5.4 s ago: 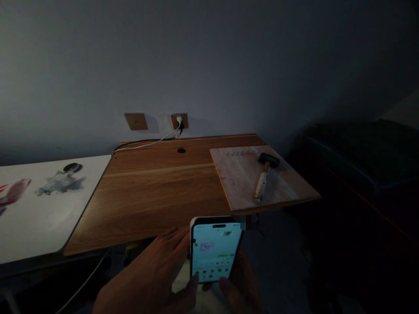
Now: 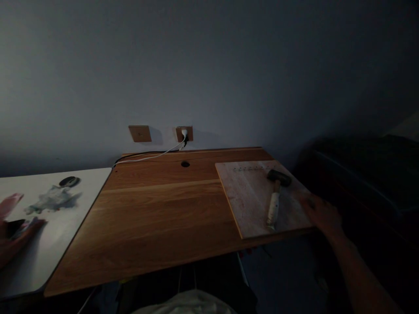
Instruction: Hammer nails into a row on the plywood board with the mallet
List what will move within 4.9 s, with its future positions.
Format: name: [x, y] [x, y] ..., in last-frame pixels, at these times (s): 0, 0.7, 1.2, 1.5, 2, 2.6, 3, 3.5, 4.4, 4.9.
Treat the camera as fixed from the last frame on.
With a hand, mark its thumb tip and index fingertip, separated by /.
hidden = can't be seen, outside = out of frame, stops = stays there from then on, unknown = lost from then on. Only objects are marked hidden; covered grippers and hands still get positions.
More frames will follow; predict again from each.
plywood board: [265, 196] [214, 220] [204, 230] stops
bunch of small nails: [249, 169] [249, 169] [249, 169] [198, 186] [199, 186] [198, 185] [197, 185] [195, 184] [182, 183] [183, 183]
right hand: [302, 197]/[307, 197] [260, 224]/[263, 211] [232, 182]/[231, 183] [216, 181]/[217, 181] [214, 181]/[212, 184] [203, 184]/[204, 183] [201, 183]/[198, 185] [197, 182]/[193, 184] [193, 184]/[188, 187] [187, 178]/[182, 180]

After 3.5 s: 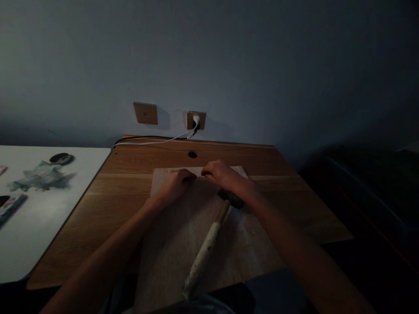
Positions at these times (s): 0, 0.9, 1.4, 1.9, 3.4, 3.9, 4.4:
plywood board: [206, 227] [206, 227] [206, 227] [206, 227] [164, 213] [144, 209] [175, 214]
bunch of small nails: [199, 177] [185, 174] [186, 175] [189, 183] [207, 205] stops
left hand: [187, 181]/[196, 180] [185, 169]/[185, 166] [181, 166]/[187, 168] unknown
right hand: [206, 176]/[200, 178] [200, 177]/[194, 180] [195, 171]/[189, 173] [195, 176]/[185, 177] [219, 216]/[215, 205] [201, 214]/[200, 199] [229, 207]/[227, 200]

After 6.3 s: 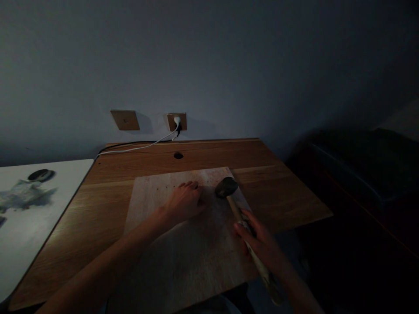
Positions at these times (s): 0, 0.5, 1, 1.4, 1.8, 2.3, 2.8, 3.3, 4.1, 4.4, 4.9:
black-headed mallet with a pale handle: [243, 223] [250, 217] [253, 220] [253, 220] [252, 219] [246, 206] [241, 207] [242, 208] [243, 213] stops
small metal nail: hidden [211, 177] [220, 178] [220, 178] [220, 177] [220, 174] hidden hidden [217, 179] stops
left hand: [201, 202]/[199, 199] [210, 178]/[210, 179] [218, 181]/[220, 179] [214, 180]/[220, 179] [215, 181]/[219, 180] [216, 182]/[221, 174] [215, 183]/[221, 172] [214, 182]/[221, 173] [197, 192]/[202, 194] [204, 181]/[209, 179] [206, 182]/[210, 182]
right hand: [233, 222]/[231, 214] [240, 214]/[241, 219] [246, 211]/[241, 210] [244, 212]/[241, 212] [245, 212]/[242, 211] [236, 203]/[234, 202] [232, 206]/[230, 196] [234, 207]/[231, 198] [236, 210]/[234, 204] stops

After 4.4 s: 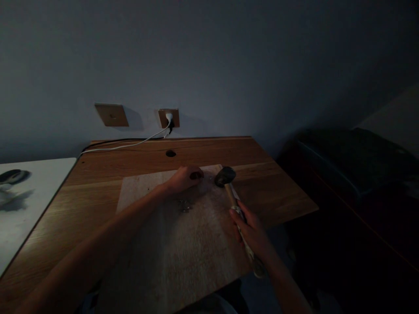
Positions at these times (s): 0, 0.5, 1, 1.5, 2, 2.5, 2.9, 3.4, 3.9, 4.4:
black-headed mallet with a pale handle: [236, 210] [236, 209] [226, 204] [221, 204] [224, 209] [230, 221] [231, 221] [229, 220] [221, 210] [217, 207]
left hand: [197, 179]/[203, 178] [200, 181]/[204, 181] [198, 181]/[204, 174] [196, 180]/[204, 170] [195, 181]/[202, 173] [193, 205]/[195, 209] [185, 180]/[192, 177] [186, 182]/[193, 179] [188, 182]/[195, 174] [188, 183]/[195, 169]
right hand: [229, 209]/[227, 203] [230, 208]/[227, 205] [219, 203]/[214, 197] [215, 206]/[214, 195] [218, 209]/[215, 198] [224, 221]/[222, 210] [225, 221]/[222, 210] [222, 220]/[218, 210] [215, 211]/[211, 202] [209, 207]/[207, 196]

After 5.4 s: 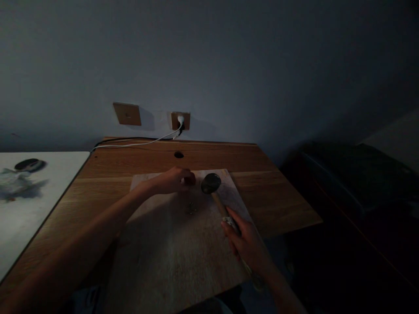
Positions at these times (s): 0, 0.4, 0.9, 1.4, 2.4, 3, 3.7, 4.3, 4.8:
black-headed mallet with a pale handle: [228, 221] [228, 221] [223, 217] [215, 211] [224, 214] [221, 215] [210, 211] [206, 210] [218, 207]
left hand: [184, 188]/[191, 188] [187, 182]/[190, 181] [186, 184]/[191, 179] [185, 184]/[193, 174] [177, 195]/[184, 197] [177, 183]/[181, 182] [177, 186]/[184, 178] [177, 185]/[184, 175] [181, 205]/[185, 197]
right hand: [222, 221]/[218, 209] [221, 221]/[217, 209] [215, 218]/[211, 206] [207, 211]/[203, 200] [218, 215]/[214, 204] [214, 216]/[210, 206] [202, 211]/[197, 201] [199, 212]/[194, 202] [211, 209]/[208, 199]

